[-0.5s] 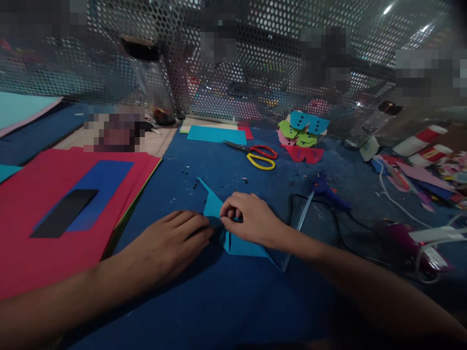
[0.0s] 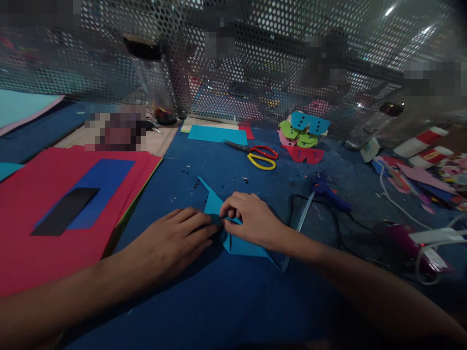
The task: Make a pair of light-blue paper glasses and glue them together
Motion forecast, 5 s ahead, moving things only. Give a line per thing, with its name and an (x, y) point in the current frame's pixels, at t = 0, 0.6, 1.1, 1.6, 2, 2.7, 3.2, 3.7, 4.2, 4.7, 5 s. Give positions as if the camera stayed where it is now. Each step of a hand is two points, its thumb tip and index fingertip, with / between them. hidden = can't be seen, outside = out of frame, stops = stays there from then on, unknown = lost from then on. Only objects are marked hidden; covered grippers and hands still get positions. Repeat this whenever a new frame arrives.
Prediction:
left hand: (209, 239)/(218, 232) (205, 239)/(214, 233) (206, 240)/(218, 232) (211, 249)/(224, 236) (212, 254)/(222, 237) (215, 259)/(221, 237) (215, 264)/(224, 239) (216, 262)/(222, 238) (216, 259)/(222, 238) (215, 262)/(222, 239) (213, 266)/(221, 240)

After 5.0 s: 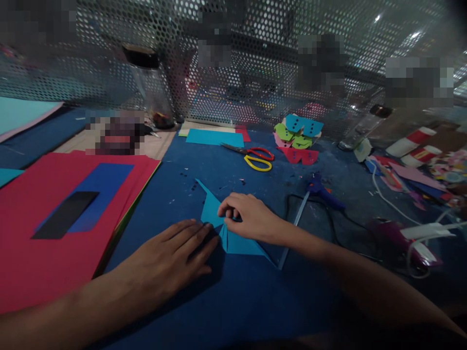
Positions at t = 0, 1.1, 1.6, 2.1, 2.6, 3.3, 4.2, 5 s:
light-blue paper glasses: (226, 233) (222, 238) (220, 239) (219, 240) (219, 241) (224, 201) (239, 202) (235, 219)
left hand: (211, 265)/(219, 240) (201, 213)/(206, 212) (199, 215)/(205, 215) (200, 215)/(206, 216) (197, 215)/(204, 219) (186, 192)/(190, 192) (238, 196)/(229, 202) (245, 193)/(233, 201)
right hand: (230, 218)/(222, 216) (224, 220)/(229, 220) (219, 232)/(225, 230) (220, 230)/(224, 229) (219, 232)/(223, 229) (240, 199)/(242, 201) (254, 166)/(259, 179) (239, 181)/(244, 183)

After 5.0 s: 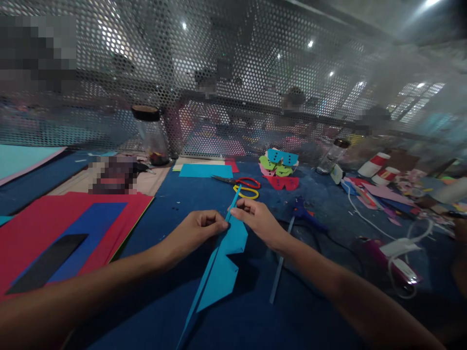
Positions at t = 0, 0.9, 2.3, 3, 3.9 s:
light-blue paper glasses: (225, 251) (221, 265) (219, 265) (218, 266) (216, 262)
left hand: (233, 224)/(223, 232) (234, 238)/(219, 243) (229, 229)/(216, 239) (226, 228)/(211, 240) (223, 226)/(213, 238)
right hand: (228, 212)/(233, 213) (238, 199)/(239, 203) (222, 224)/(231, 225) (222, 223)/(231, 228) (237, 216)/(236, 219)

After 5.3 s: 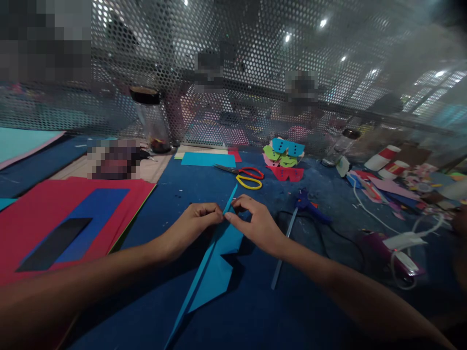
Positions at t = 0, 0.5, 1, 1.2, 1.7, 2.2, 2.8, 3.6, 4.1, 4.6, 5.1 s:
light-blue paper glasses: (221, 252) (226, 252) (228, 252) (230, 252) (236, 248) (239, 246) stops
left hand: (227, 215)/(218, 225) (229, 216)/(220, 226) (226, 214)/(224, 223) (226, 209)/(223, 223) (232, 217)/(227, 223) (235, 224)/(229, 228) (237, 225)/(227, 233) (238, 224)/(226, 223) (237, 223)/(229, 228) stops
right hand: (227, 214)/(231, 215) (228, 214)/(227, 212) (232, 216)/(224, 214) (233, 216)/(223, 216) (232, 209)/(229, 211) (234, 206)/(235, 208) (229, 210)/(231, 213) stops

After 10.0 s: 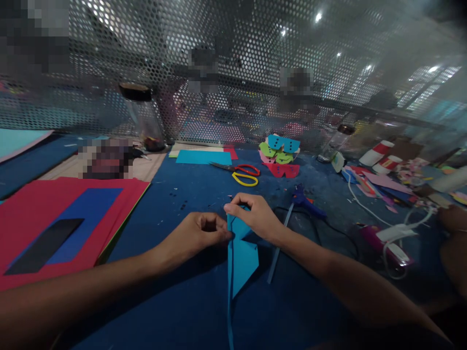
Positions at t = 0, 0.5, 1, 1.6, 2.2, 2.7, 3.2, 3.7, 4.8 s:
light-blue paper glasses: (240, 246) (236, 243) (236, 245) (237, 241) (221, 196) (225, 196) (217, 192) (220, 192) (222, 189)
left hand: (236, 236)/(227, 237) (236, 239)/(225, 234) (232, 233)/(224, 235) (237, 235)/(227, 234) (217, 194)/(210, 200) (223, 204)/(216, 209) (217, 196)/(208, 203) (222, 213)/(214, 205) (222, 215)/(216, 208)
right hand: (223, 206)/(231, 214) (224, 200)/(236, 216) (222, 207)/(233, 220) (225, 199)/(229, 214) (222, 209)/(228, 205) (222, 216)/(223, 212) (237, 206)/(225, 200) (229, 218)/(220, 214) (228, 218)/(222, 217)

